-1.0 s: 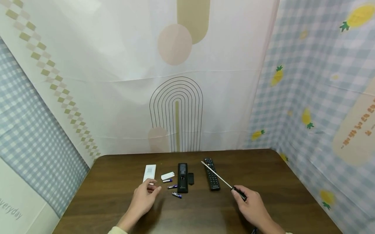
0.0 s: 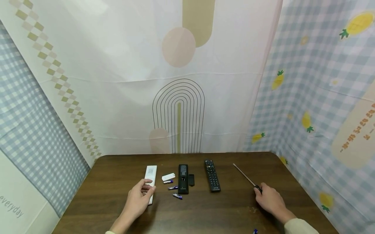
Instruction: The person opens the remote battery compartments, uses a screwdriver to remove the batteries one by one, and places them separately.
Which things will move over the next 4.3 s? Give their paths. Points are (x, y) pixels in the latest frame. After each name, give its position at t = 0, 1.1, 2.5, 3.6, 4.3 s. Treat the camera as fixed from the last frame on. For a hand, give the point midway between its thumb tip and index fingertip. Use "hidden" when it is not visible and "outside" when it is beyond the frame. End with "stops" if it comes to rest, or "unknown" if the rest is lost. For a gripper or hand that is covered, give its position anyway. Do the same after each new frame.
screwdriver with black and yellow handle: (252, 183) (259, 176) stops
left hand: (156, 184) (157, 186) (155, 186) (179, 182) (215, 174)
right hand: (258, 189) (261, 182) (261, 180) (240, 201) (239, 204)

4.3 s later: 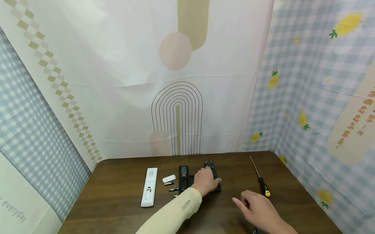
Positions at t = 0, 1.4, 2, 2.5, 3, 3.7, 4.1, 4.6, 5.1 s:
black remote with white label: (212, 175) (190, 179) (182, 174) (189, 170) (193, 173) (196, 175) (194, 175) (186, 175) (184, 177)
black battery cover with white dot: hidden (192, 193) (185, 187) (192, 183) (195, 187) (196, 189) (198, 189) (220, 188) (223, 191)
left hand: (215, 174) (195, 177) (185, 170) (192, 166) (197, 170) (199, 173) (197, 172) (189, 173) (187, 173)
right hand: (239, 203) (233, 204) (218, 202) (197, 181) (195, 181) (197, 183) (201, 182) (220, 187) (223, 191)

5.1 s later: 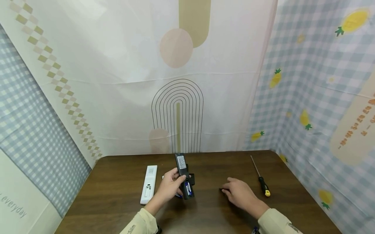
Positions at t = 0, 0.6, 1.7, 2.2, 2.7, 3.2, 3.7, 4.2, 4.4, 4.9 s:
black remote with white label: (184, 175) (179, 175) (176, 175) (169, 175) (168, 176) (168, 175) (164, 176) (163, 177) (163, 178) (166, 175)
black battery cover with white dot: (223, 190) (220, 184) (217, 179) stops
blue and white battery: (189, 189) (184, 187) (182, 188) (176, 187) (174, 187) (174, 187) (171, 188) (170, 189) (170, 189) (172, 187)
blue and white battery: (187, 189) (182, 188) (180, 188) (174, 188) (173, 188) (172, 188) (169, 189) (168, 189) (167, 190) (170, 187)
left hand: (187, 172) (183, 172) (180, 172) (174, 171) (173, 172) (172, 172) (169, 173) (168, 175) (168, 175) (169, 172)
right hand: (223, 190) (220, 190) (220, 183) (230, 176) (242, 180) (262, 178) stops

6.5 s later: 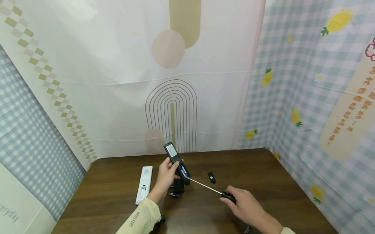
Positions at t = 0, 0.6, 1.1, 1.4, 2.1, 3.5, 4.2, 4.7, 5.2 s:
blue and white battery: (184, 172) (188, 172) (191, 169) (191, 170) (188, 170) (190, 171) (220, 208) stops
blue and white battery: (182, 173) (187, 173) stops

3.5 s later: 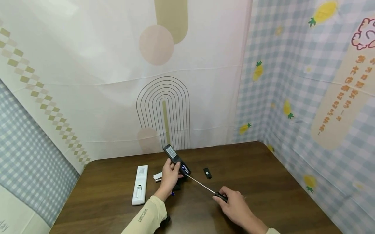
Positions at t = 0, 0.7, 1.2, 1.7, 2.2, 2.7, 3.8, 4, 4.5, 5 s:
blue and white battery: (185, 168) (216, 203) stops
right hand: (217, 198) (216, 198) (217, 198) (218, 198) (217, 196) (216, 196) (214, 197) (214, 197) (214, 196) (212, 193)

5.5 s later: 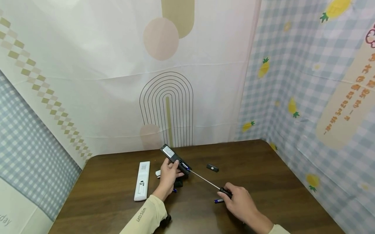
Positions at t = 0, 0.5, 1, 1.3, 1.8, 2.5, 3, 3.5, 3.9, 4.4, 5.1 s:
screwdriver with black and yellow handle: (214, 186) (214, 185) (213, 183) (214, 184) (214, 183) (224, 181) (226, 181) (226, 181) (229, 181) (238, 180) (247, 171)
black remote with white label: (176, 160) (180, 159) (179, 161) (178, 160) (178, 160) (198, 172) stops
left hand: (178, 159) (183, 159) (183, 160) (181, 159) (181, 159) (201, 168) (201, 170) (200, 170) (196, 179) (170, 183) (163, 188)
right hand: (222, 194) (222, 194) (220, 191) (221, 191) (222, 191) (229, 189) (230, 189) (230, 189) (236, 189) (245, 187) (250, 174)

